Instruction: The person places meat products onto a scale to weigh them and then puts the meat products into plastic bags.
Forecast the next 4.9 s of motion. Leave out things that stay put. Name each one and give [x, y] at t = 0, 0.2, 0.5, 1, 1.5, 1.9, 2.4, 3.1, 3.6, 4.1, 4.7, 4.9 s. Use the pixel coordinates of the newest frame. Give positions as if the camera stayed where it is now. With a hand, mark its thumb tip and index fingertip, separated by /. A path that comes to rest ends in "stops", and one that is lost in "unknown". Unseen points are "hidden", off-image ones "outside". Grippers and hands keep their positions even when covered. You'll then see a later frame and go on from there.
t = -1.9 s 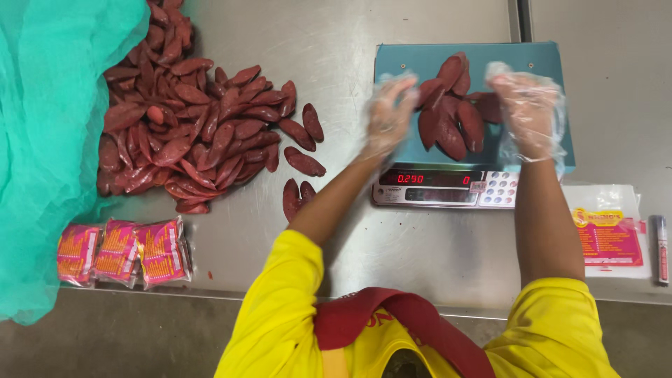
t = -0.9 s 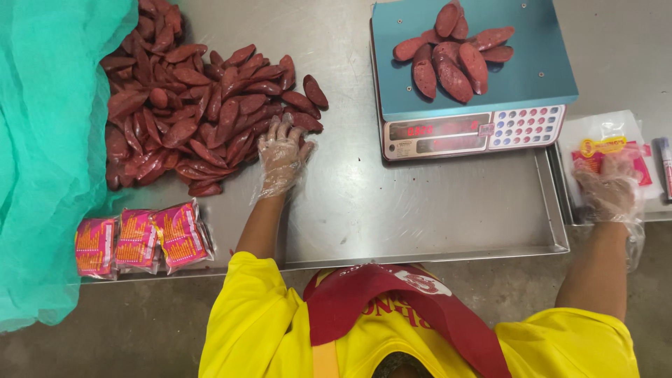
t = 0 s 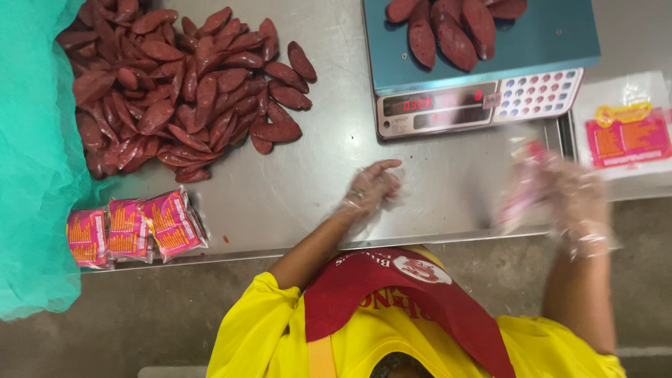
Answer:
pink printed plastic bag: [525, 181] [422, 197] [362, 179] [294, 204] [303, 199] [308, 187] [310, 186] [315, 185] [309, 187] [308, 196] stops
red sausage slice: hidden hidden hidden hidden hidden hidden hidden [420, 56] [420, 56] [420, 56] [366, 195] hidden
left hand: [390, 176]/[395, 172] [378, 175]/[410, 182] [331, 178]/[335, 177] [348, 236]/[340, 216] [357, 194]/[346, 170] [366, 207]/[369, 180] [356, 200]/[359, 177] [363, 201]/[357, 180] [365, 209]/[362, 179] [356, 204]/[352, 178] stops
right hand: [553, 170]/[545, 170] [456, 178]/[449, 177] [430, 151]/[428, 148] [458, 64]/[467, 60] [374, 188]/[372, 177] [360, 209]/[351, 206] [348, 196]/[342, 191] [455, 135]/[458, 131] [354, 205]/[342, 186] [418, 90]/[422, 80] [365, 206]/[370, 186] [348, 208]/[344, 193]

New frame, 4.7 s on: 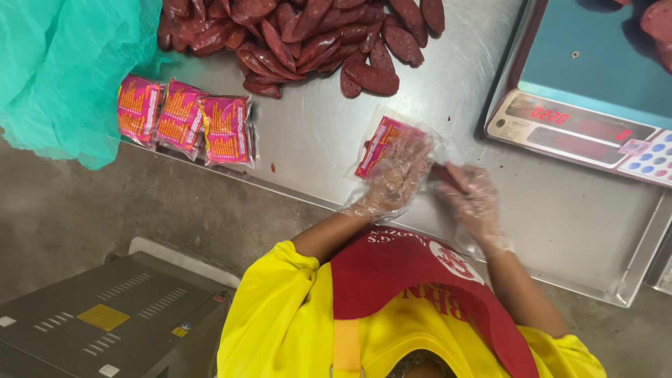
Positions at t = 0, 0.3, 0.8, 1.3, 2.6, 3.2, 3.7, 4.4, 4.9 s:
left hand: [421, 169]/[429, 142] [424, 172]/[430, 145] [424, 178]/[435, 152] [421, 163]/[428, 137] [426, 166]/[436, 139] [433, 169]/[412, 124] [428, 162]/[434, 134] [440, 186]/[425, 131] [424, 168]/[424, 134]
right hand: [440, 185]/[452, 166] [414, 177]/[417, 158] [478, 158]/[460, 152] [644, 68]/[658, 63] [426, 155]/[420, 151] [664, 63]/[670, 57] [475, 177]/[474, 157] outside [428, 184]/[423, 169]

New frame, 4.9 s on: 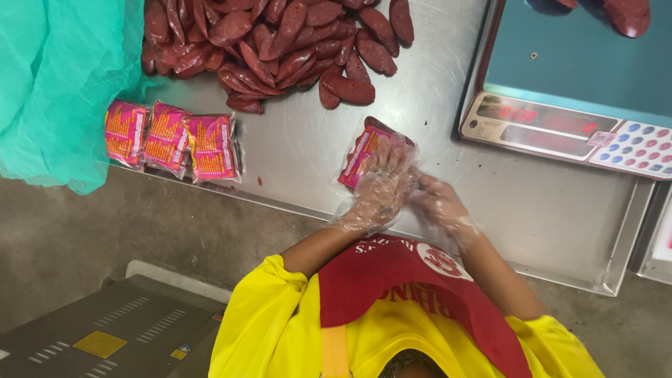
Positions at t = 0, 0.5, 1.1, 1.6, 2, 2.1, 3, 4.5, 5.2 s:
left hand: [408, 176]/[406, 143] [420, 188]/[406, 146] [414, 184]/[415, 151] [414, 179]/[414, 147] [412, 178]/[413, 146] [414, 181]/[414, 147] [421, 170]/[420, 138] [412, 174]/[409, 140] [415, 195]/[412, 153]
right hand: [413, 191]/[408, 176] [503, 100]/[511, 60] [495, 178]/[491, 156] [417, 182]/[414, 166] [434, 149]/[429, 147] [503, 100]/[498, 97] [420, 185]/[416, 168] [556, 16]/[558, 8] [408, 184]/[402, 187]

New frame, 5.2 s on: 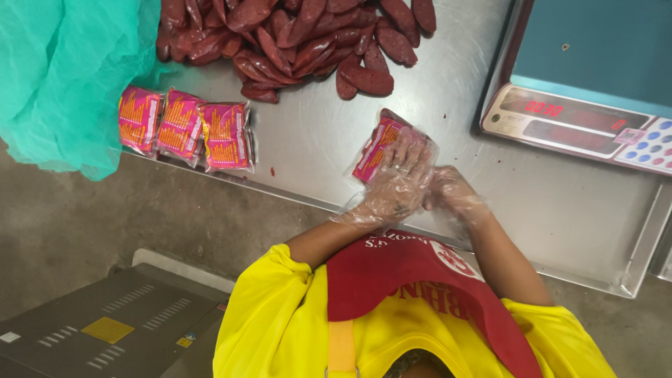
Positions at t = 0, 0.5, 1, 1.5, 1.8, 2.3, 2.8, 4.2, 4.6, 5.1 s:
pink printed plastic bag: [391, 149] [392, 150] [399, 140] [396, 149] [392, 148] [407, 174] [418, 186] [439, 159] [269, 114] [173, 95]
left hand: [428, 191]/[427, 149] [427, 184]/[423, 144] [434, 174]/[428, 137] [436, 192]/[433, 147] [433, 171]/[434, 142] [399, 170]/[413, 132] [383, 175]/[394, 160] [423, 176]/[430, 150] [282, 105]/[264, 122] [157, 73]/[149, 90]
right hand: [420, 181]/[414, 184] [529, 119]/[513, 98] [574, 81]/[576, 64] [432, 167]/[418, 174] [423, 165]/[413, 169] [414, 191]/[415, 186] [453, 209]/[477, 215] [462, 107]/[451, 122] outside outside

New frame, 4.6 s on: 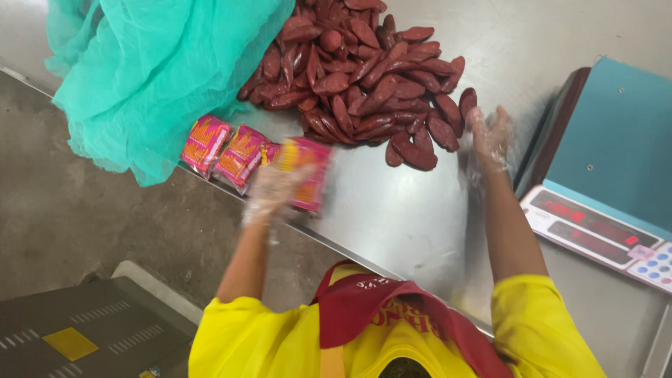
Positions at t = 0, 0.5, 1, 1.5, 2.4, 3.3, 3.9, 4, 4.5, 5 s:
pink printed plastic bag: [301, 173] [217, 137] [229, 130] stops
bunch of red sausage slices: hidden [386, 118] [391, 126] [403, 113] [616, 105] [651, 153] stops
red sausage slice: hidden hidden hidden hidden [531, 131] [560, 145] [462, 102] [455, 104] stops
red sausage slice: hidden hidden hidden hidden hidden [625, 181] [643, 169] [617, 187] [429, 99] [421, 115]
left hand: [317, 170]/[294, 178] [211, 117]/[195, 126] [337, 171]/[316, 151] [403, 131]/[385, 116] [614, 115]/[608, 107] [572, 142]/[557, 129] [477, 136]/[477, 128] [500, 178]/[502, 186] [436, 118]/[424, 94] [456, 140]/[456, 138]
right hand: [472, 114]/[499, 107] [405, 99]/[412, 89] [401, 49]/[413, 64] [399, 132]/[403, 123] [640, 123]/[644, 108] outside [612, 200]/[637, 178] [590, 209]/[605, 186] outside outside

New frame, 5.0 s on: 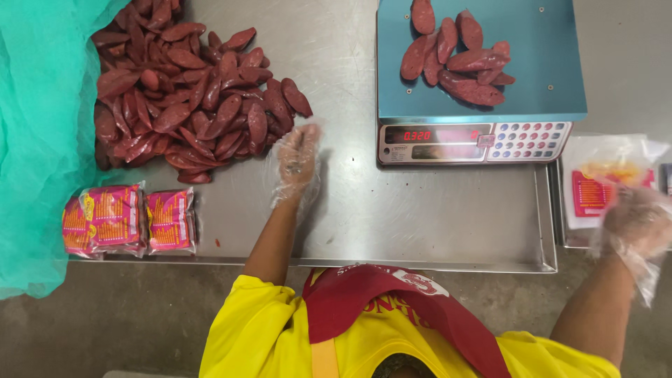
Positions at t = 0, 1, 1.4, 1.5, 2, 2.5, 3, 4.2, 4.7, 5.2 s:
pink printed plastic bag: [609, 184] [261, 192] [324, 203] [325, 200] [322, 201] [321, 199] [301, 195] [317, 191] stops
red sausage slice: hidden hidden hidden [413, 75] [400, 204] hidden hidden hidden hidden hidden
left hand: [315, 132]/[317, 129] [269, 200]/[260, 203] [357, 238]/[355, 226] [362, 245]/[367, 228] [352, 218]/[357, 195] [359, 234]/[363, 209] [339, 213]/[323, 189] [373, 219]/[345, 180] [348, 207]/[341, 183] [353, 213]/[351, 187]
right hand: [613, 193]/[609, 207] [421, 90]/[427, 76] unknown

